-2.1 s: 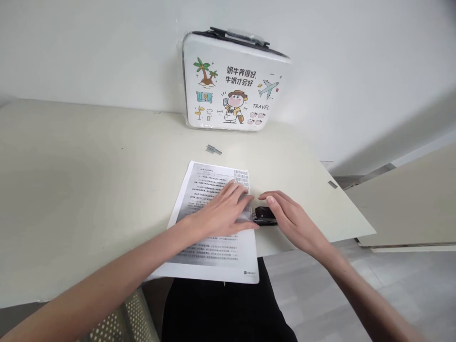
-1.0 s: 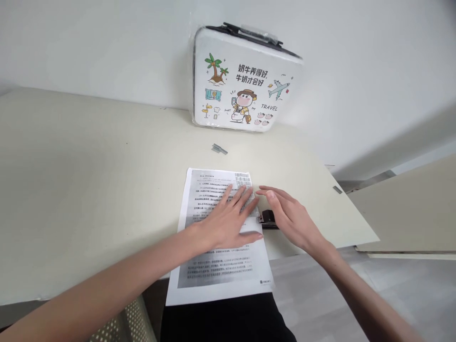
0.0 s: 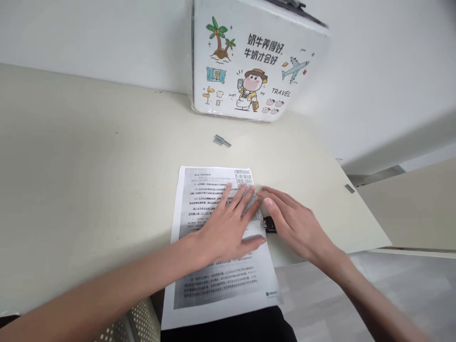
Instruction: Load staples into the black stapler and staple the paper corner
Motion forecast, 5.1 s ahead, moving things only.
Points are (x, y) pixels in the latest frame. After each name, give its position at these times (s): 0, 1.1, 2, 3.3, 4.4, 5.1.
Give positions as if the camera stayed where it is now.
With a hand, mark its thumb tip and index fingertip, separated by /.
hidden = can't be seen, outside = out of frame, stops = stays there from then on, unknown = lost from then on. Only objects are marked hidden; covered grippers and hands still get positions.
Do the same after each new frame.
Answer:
black stapler with orange button: (271, 224) hidden (287, 229) (346, 210) (312, 205) (215, 161)
printed paper sheets: (217, 239) (219, 235) (216, 238) (313, 189) (329, 177) (329, 177)
left hand: (268, 241)/(264, 201) (267, 244)/(261, 204) (261, 242)/(259, 202) (286, 204)/(274, 173) (239, 169)/(233, 176) (182, 141)/(162, 157)
right hand: (268, 201)/(255, 196) (259, 209)/(251, 192) (288, 238)/(287, 226) (350, 216)/(345, 212) (317, 210)/(313, 204) (216, 168)/(219, 158)

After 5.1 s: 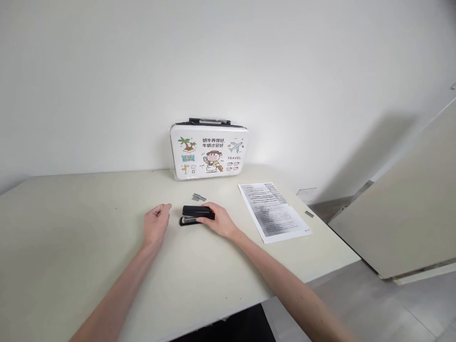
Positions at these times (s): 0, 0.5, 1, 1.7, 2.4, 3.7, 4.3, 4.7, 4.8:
black stapler with orange button: (197, 215) (199, 215) (199, 216) (193, 218) (192, 220) (209, 208) (193, 204) (183, 202) (184, 196)
left hand: (173, 206)/(160, 219) (160, 201)/(151, 217) (151, 198)/(156, 211) (158, 208)/(175, 202) (168, 209)/(177, 203) (187, 214)/(188, 207) (175, 207)/(178, 208) (171, 208)/(183, 202) (177, 207)/(190, 202)
right hand: (197, 219)/(200, 212) (215, 204)/(210, 208) (211, 207)/(208, 210) (208, 223)/(198, 221) (199, 226)/(192, 230) (210, 212)/(214, 207) (192, 210)/(199, 206) (185, 212)/(187, 204) (181, 228)/(183, 215)

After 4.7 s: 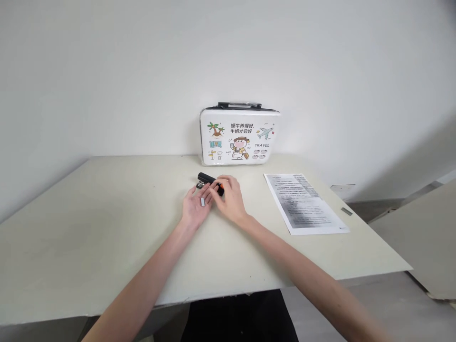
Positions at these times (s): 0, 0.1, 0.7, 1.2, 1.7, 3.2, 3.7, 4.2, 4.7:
printed paper sheets: (303, 201) (303, 201) (303, 201) (303, 201) (303, 201) (303, 201) (304, 200) (267, 232) (225, 251)
short silver staple strip: (203, 201) (206, 203) (296, 225) hidden hidden hidden (350, 219) stops
left hand: (198, 187)/(208, 182) (203, 187)/(215, 183) (240, 197)/(248, 198) (234, 181)/(237, 181) (229, 178)/(230, 178) (193, 245)/(169, 255) (192, 248)/(171, 259) (191, 251)/(172, 264) (192, 256)/(174, 270)
right hand: (211, 192)/(213, 184) (207, 206)/(209, 194) (289, 213)/(288, 204) (348, 213)/(353, 213) (347, 211)/(352, 210) (349, 221)/(349, 209) (328, 234)/(318, 215) (299, 278)/(285, 253) (265, 302)/(248, 269)

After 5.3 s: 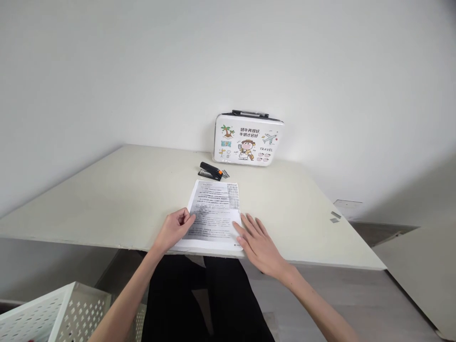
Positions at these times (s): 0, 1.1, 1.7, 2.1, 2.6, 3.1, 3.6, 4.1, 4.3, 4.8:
black stapler with orange button: (211, 172) (213, 174) (277, 213) (280, 219) stops
left hand: (196, 217)/(182, 225) (190, 216)/(177, 226) (195, 214)/(180, 223) (196, 213)/(181, 222) (195, 213)/(181, 222) (266, 221)/(264, 215) (255, 216)/(251, 216) (228, 180)/(228, 177) (224, 175)/(224, 172) (229, 173)/(226, 178)
right hand: (238, 240)/(232, 223) (217, 174)/(215, 170) (287, 213)/(285, 208) (298, 219)/(291, 213) (301, 216)/(292, 213) (300, 215)/(292, 213) (301, 215)/(292, 214) (299, 214)/(291, 214) (297, 214)/(289, 214) (295, 214)/(289, 213)

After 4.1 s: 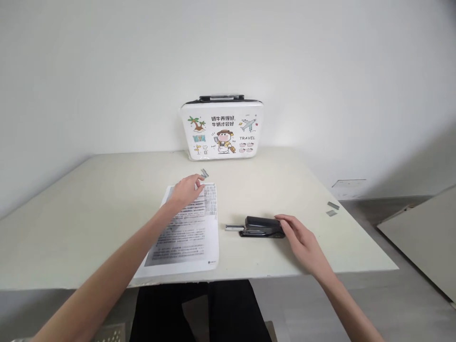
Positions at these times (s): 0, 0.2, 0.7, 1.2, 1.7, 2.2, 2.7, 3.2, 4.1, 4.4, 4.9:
black stapler with orange button: (263, 228) (263, 229) (261, 228) (262, 228) (263, 228) (264, 227) (265, 228) (267, 232) (269, 239) stops
silver staple strip: (203, 177) (201, 176) (198, 180) (217, 202) (222, 209) (231, 225) (233, 226) hidden hidden hidden hidden
left hand: (203, 186)/(204, 182) (200, 179)/(201, 175) (201, 178)/(200, 184) (220, 200)/(223, 202) (224, 211)/(230, 208) (236, 227)/(236, 225) (237, 229)/(237, 227) (230, 242)/(231, 238) (259, 255)/(245, 243) (249, 254)/(245, 238) (187, 289)/(203, 261)
right hand: (283, 223)/(276, 220) (281, 223)/(274, 220) (279, 223)/(273, 219) (280, 221)/(275, 220) (282, 221)/(276, 219) (284, 221)/(277, 219) (284, 222)/(277, 220) (274, 234)/(273, 223) (274, 242)/(274, 230) stops

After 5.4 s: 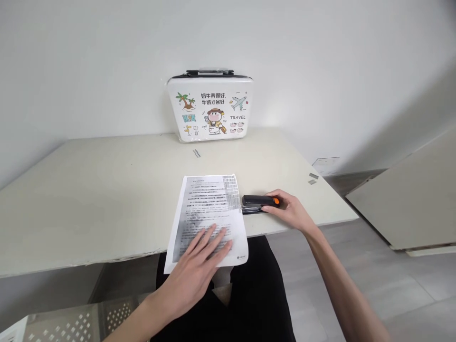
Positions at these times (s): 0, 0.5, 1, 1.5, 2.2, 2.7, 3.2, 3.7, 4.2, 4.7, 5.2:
black stapler with orange button: (261, 203) (259, 204) (249, 206) (250, 208) (268, 202) (253, 206) (268, 194) (281, 183) (280, 182) (222, 167) (210, 170)
printed paper sheets: (208, 219) (211, 221) (213, 220) (214, 219) (214, 220) (200, 222) (200, 223) (257, 176) (272, 171) (271, 176) (271, 176)
left hand: (214, 262)/(235, 243) (239, 227)/(240, 199) (250, 221)/(249, 192) (251, 220)/(249, 193) (250, 218)/(246, 194) (237, 217)/(235, 194) (187, 238)/(192, 210) (258, 193)/(249, 174) (251, 179)/(248, 167) (194, 158)/(196, 161) (187, 158)/(191, 160)
right hand: (263, 208)/(265, 201) (262, 194)/(256, 193) (236, 186)/(234, 190) (234, 190)/(234, 190) (236, 194)/(232, 186) (258, 204)/(254, 199) (268, 199)/(273, 198) (283, 188)/(286, 189) (281, 188)/(285, 189) (222, 171)/(229, 169) (214, 167)/(214, 169)

